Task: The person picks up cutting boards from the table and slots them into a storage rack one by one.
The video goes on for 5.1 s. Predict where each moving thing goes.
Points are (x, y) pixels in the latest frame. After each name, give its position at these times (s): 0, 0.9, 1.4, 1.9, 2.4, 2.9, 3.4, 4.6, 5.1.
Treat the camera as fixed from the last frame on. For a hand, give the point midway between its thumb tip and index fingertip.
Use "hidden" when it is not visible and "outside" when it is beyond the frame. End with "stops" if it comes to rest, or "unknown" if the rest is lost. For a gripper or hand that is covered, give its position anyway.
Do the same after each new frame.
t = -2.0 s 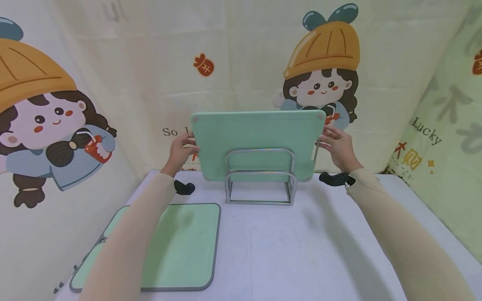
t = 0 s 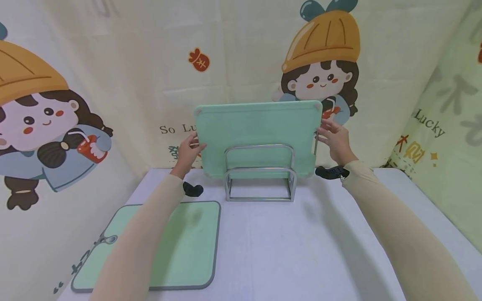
left hand: (202, 137) (196, 149) (202, 158) (205, 168) (208, 178) (197, 184) (181, 189) (150, 196) (133, 195)
right hand: (320, 122) (325, 134) (318, 147) unknown

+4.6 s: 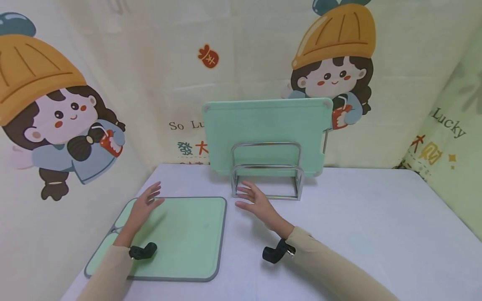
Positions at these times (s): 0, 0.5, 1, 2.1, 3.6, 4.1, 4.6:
green cutting board with gray rim: (166, 234) (166, 234) (166, 234) (165, 235) (164, 233) (162, 230) (165, 220)
left hand: (158, 191) (142, 190) (125, 199) (118, 218) unknown
right hand: (238, 194) (232, 201) (230, 206) (224, 215) (223, 216) (221, 212) (223, 201)

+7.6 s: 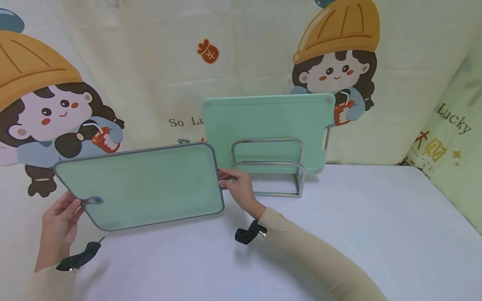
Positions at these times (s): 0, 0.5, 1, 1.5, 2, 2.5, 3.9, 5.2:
green cutting board with gray rim: (152, 189) (150, 178) (152, 171) (158, 166) (165, 163) (176, 161) (197, 159) (218, 156)
right hand: (216, 176) (216, 161) (220, 152) (225, 149) (229, 147) (238, 146) (256, 147) (278, 144)

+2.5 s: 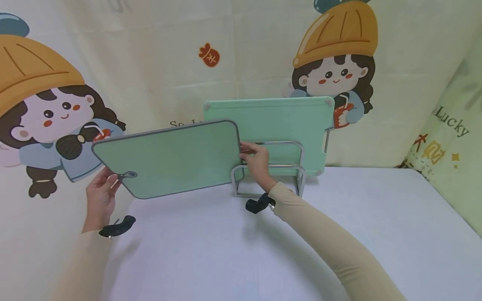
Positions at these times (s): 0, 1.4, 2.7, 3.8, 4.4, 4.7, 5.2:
green cutting board with gray rim: (177, 162) (198, 161) (218, 158) (232, 156) (242, 154) (246, 154) (253, 154)
left hand: (110, 169) (136, 167) (156, 163) (170, 159) (180, 154) (185, 153) (192, 152)
right hand: (239, 148) (256, 149) (278, 146) (294, 148) (304, 148) (309, 149) (318, 150)

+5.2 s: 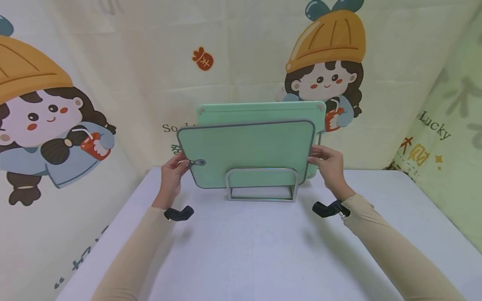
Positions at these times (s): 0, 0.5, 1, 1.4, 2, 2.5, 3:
green cutting board with gray rim: (248, 156) (251, 156) (254, 156) (255, 156) (260, 156) stops
left hand: (185, 155) (190, 153) (191, 152) (192, 152) (199, 149) stops
right hand: (311, 152) (315, 153) (316, 153) (317, 154) (323, 153) stops

